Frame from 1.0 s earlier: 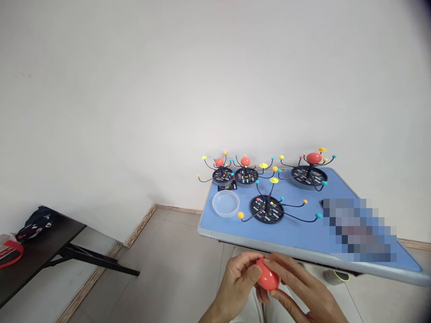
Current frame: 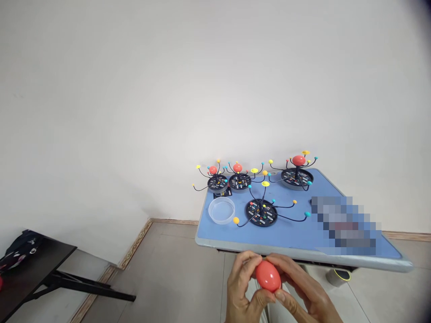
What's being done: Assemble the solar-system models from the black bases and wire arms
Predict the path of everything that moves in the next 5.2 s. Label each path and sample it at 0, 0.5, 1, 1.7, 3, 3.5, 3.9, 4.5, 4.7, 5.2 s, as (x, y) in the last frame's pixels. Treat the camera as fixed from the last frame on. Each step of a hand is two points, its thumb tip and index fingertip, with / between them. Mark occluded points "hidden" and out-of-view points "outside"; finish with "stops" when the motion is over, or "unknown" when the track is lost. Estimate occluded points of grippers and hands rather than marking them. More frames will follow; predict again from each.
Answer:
red plastic sun ball: (268, 275) (261, 278) (259, 270) (256, 266) (266, 267) (267, 264) (267, 259) (265, 260) (271, 253) (265, 192)
left hand: (270, 294)/(260, 260) (252, 265)/(267, 270) (246, 264)/(254, 253) (246, 256)/(258, 260) (266, 279)/(259, 253) (270, 273)/(266, 248) (274, 275)/(256, 241) (267, 272)/(258, 245) (275, 265)/(259, 237) (270, 234)/(271, 223)
right hand: (274, 286)/(268, 260) (271, 290)/(258, 263) (260, 285)/(256, 253) (258, 277)/(252, 255) (271, 253)/(265, 275) (271, 255)/(267, 272) (271, 256)/(265, 256) (265, 276)/(260, 250) (271, 262)/(268, 244) (262, 190)/(271, 197)

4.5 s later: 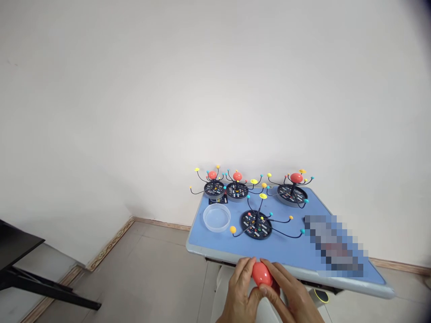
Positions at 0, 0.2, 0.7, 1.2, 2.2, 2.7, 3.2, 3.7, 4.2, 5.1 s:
red plastic sun ball: (262, 275) (268, 268) (266, 203) (260, 207) (259, 208) (258, 209) (258, 208) (257, 209) (258, 208) (261, 208)
left hand: (263, 288)/(255, 258) (271, 281)/(256, 249) (266, 248)/(268, 236) (265, 243)/(266, 227) (268, 241)/(264, 222) (269, 241)/(264, 223) (268, 240)/(264, 222) (268, 240)/(263, 220) (268, 242)/(262, 220) (270, 244)/(261, 221)
right hand: (260, 291)/(257, 263) (268, 277)/(265, 258) (264, 201)/(271, 210) (259, 205)/(266, 212) (257, 206)/(266, 213) (256, 207)/(266, 213) (258, 213)/(256, 208) (258, 213)/(252, 212) (258, 213)/(251, 212) (260, 210)/(257, 209)

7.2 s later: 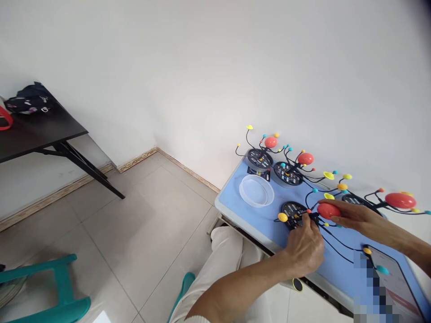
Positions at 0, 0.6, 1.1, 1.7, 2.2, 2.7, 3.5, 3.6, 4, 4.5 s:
left hand: (316, 246)/(313, 221) (315, 246)/(312, 219) (312, 244)/(312, 218) (314, 243)/(313, 217) (287, 217)/(293, 216) (290, 183)/(290, 188) (311, 214)/(319, 215) (313, 215)/(318, 215) stops

